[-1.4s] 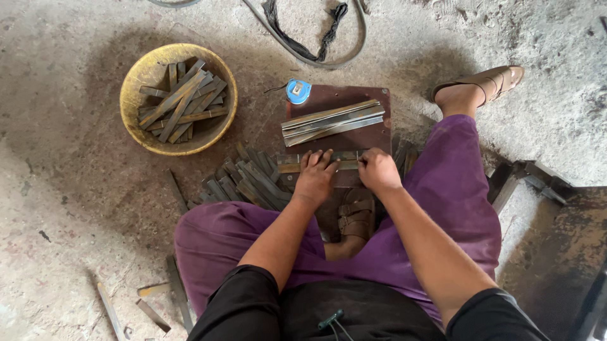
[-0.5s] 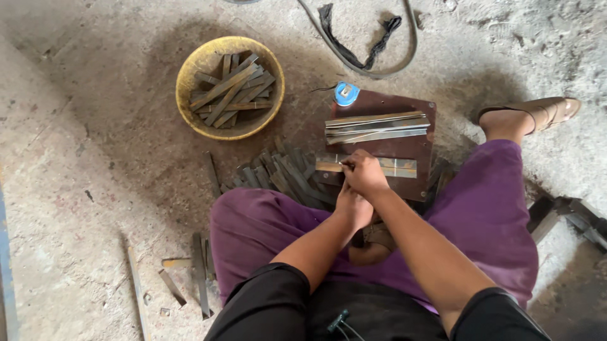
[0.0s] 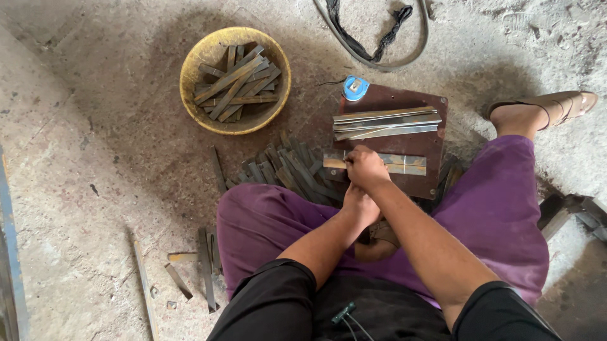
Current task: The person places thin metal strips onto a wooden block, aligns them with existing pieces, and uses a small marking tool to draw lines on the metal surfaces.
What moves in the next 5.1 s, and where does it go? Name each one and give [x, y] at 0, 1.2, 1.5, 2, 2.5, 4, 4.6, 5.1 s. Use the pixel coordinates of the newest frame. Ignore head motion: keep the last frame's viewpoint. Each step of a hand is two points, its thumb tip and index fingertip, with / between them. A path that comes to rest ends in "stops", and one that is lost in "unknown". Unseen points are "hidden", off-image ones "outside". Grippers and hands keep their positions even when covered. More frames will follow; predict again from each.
small white chalk piece: [346, 161] [430, 168] [432, 173] [439, 168] [426, 168] [404, 165] [371, 159] [344, 155]
rusty metal strip: [381, 168] [270, 105] [239, 88] stops
rusty metal strip: hidden hidden [389, 111] [379, 169] [375, 163] [372, 165] [376, 167] [394, 165]
left hand: [385, 195]/[386, 173] [337, 104]/[337, 97] [368, 122]/[361, 117] [358, 174]/[362, 167] [368, 169]/[379, 161] [367, 175]/[379, 162] [368, 172]/[379, 162] [379, 176]/[377, 163]
right hand: [347, 161]/[347, 159] [431, 172]/[430, 169] [433, 176]/[431, 174] [439, 171]/[438, 169] [428, 170]/[427, 170] [404, 166]/[407, 164] [413, 214]/[410, 209] [346, 158]/[348, 155]

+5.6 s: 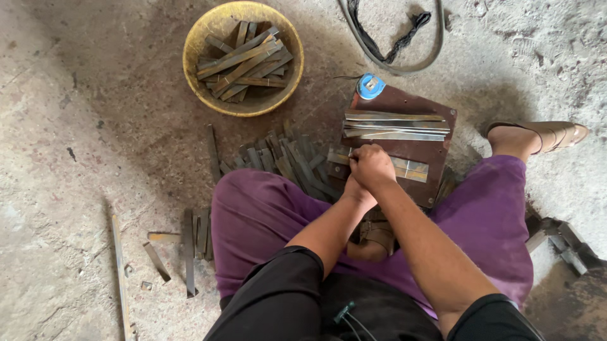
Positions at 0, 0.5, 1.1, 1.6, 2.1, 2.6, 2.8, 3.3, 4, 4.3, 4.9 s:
small white chalk piece: [352, 156] [374, 152] [441, 169] [436, 169] [437, 170] [421, 167] [434, 169] [366, 174] hidden hidden [386, 218]
gray metal strip with white lines: [393, 162] [362, 156] [393, 163] stops
rusty metal strip: [396, 172] [352, 165] [387, 169] [390, 169] [395, 169] [393, 171] [394, 177] [396, 176] [402, 177] [398, 177] [332, 96]
left hand: [382, 184]/[380, 173] [382, 177]/[385, 161] [360, 159]/[362, 148] [332, 159]/[330, 155] [334, 159]/[333, 155] [341, 162]/[334, 160] [340, 170]/[333, 170] [343, 172]/[331, 173] [344, 170]/[334, 172] [345, 170]/[335, 172] [271, 109]/[270, 108]
right hand: [352, 161]/[354, 158] [375, 160]/[376, 154] [441, 170]/[441, 171] [437, 170]/[437, 172] [439, 172]/[439, 173] [423, 170]/[426, 169] [434, 170]/[437, 169] [368, 177]/[370, 174] [362, 171]/[359, 168] [383, 240]/[386, 239] [391, 220]/[388, 217]

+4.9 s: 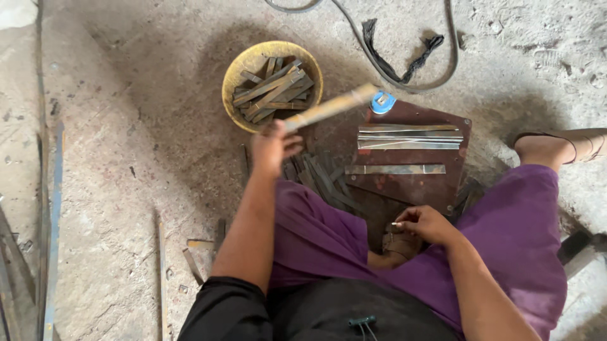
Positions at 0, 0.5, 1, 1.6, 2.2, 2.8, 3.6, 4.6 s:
small white chalk piece: [395, 224] [400, 212] [405, 215] [453, 185] [435, 182] [437, 180] [418, 178] [418, 177]
rusty metal strip: [327, 109] [259, 93] stops
rusty metal strip: hidden hidden [400, 129] [391, 186] [386, 178] [387, 180] stops
left hand: [278, 124]/[280, 124] [370, 127]/[365, 121] [380, 134]/[377, 134] [393, 193]/[396, 169] [383, 182]/[389, 177] stops
right hand: [398, 226]/[397, 223] [404, 215]/[402, 215] [407, 217]/[405, 215] [456, 188]/[454, 187] [438, 184]/[435, 183] [439, 182]/[437, 181] [419, 182]/[421, 179] [421, 180]/[422, 176]

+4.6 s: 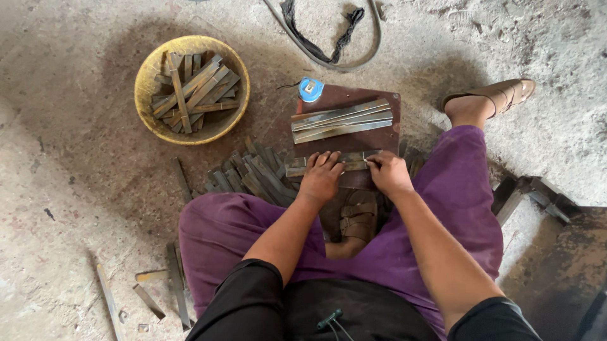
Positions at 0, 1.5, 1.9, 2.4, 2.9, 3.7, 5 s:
small white chalk piece: [366, 161] [312, 168] [331, 176] [356, 186] [397, 168] [396, 171] [388, 160]
rusty metal strip: [341, 168] [355, 167] [356, 167] [334, 173] [228, 103] [203, 103] [203, 103]
gray metal strip: hidden hidden hidden hidden hidden [361, 114] [342, 169]
left hand: [337, 174]/[342, 164] [351, 198]/[349, 180] [350, 191]/[350, 172] [345, 192]/[345, 181] [257, 105]/[253, 94] [341, 124]/[341, 124] [340, 180]/[352, 163]
right hand: [370, 163]/[369, 159] [314, 170]/[313, 166] [314, 181]/[313, 179] [359, 187]/[361, 181] [400, 172]/[398, 169] [399, 176]/[395, 171] [392, 162]/[392, 157]

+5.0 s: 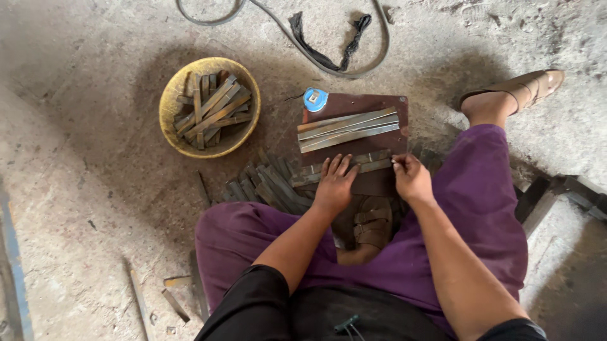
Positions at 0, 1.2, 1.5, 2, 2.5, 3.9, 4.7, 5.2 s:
small white chalk piece: [394, 161] [407, 160] [375, 166] [368, 166] hidden [314, 174] [394, 190] [405, 180]
gray metal strip: [347, 171] [342, 173] [344, 173] [342, 174] [348, 172] [372, 172] [354, 176] [288, 130]
left hand: [345, 182]/[357, 165] [341, 183]/[355, 168] [341, 184]/[357, 167] [343, 184]/[356, 168] [342, 184]/[357, 168] [360, 185]/[359, 172] [356, 197]/[364, 176] [277, 138]/[275, 134]
right hand: [397, 163]/[397, 158] [405, 162]/[403, 158] [379, 169]/[379, 163] [371, 169]/[372, 166] [393, 226]/[392, 221] [314, 177]/[315, 174] [396, 192]/[397, 189] [406, 184]/[406, 180]

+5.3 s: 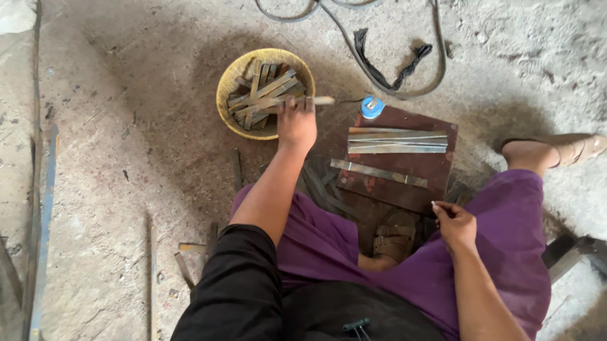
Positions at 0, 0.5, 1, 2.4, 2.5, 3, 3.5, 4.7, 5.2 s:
small white chalk piece: [433, 203] [426, 209] [435, 201] [428, 188] [428, 187] [408, 183] hidden [352, 171] hidden
gray metal strip with white lines: [378, 172] [378, 172] [378, 172] [378, 174] [378, 174] [377, 174] [376, 176] [399, 177] [396, 177]
gray metal strip: [293, 101] [268, 89] stops
gray metal strip: hidden hidden [412, 149] [379, 183] [378, 183] [377, 183] [377, 184] [401, 186] [400, 186]
left hand: [312, 111]/[310, 100] [388, 147]/[383, 131] [384, 159]/[382, 159] [373, 190]/[387, 180] [372, 190]/[386, 180] [374, 191]/[388, 180] [376, 190]/[388, 181] [387, 193]/[386, 180] [388, 190]/[391, 177]
right hand: [435, 206]/[435, 204] [430, 211]/[431, 209] [438, 204]/[438, 201] [433, 191]/[430, 190] [432, 189]/[430, 188] [411, 186]/[412, 182] [410, 206]/[409, 210] [352, 173]/[354, 171] [356, 178]/[355, 178]

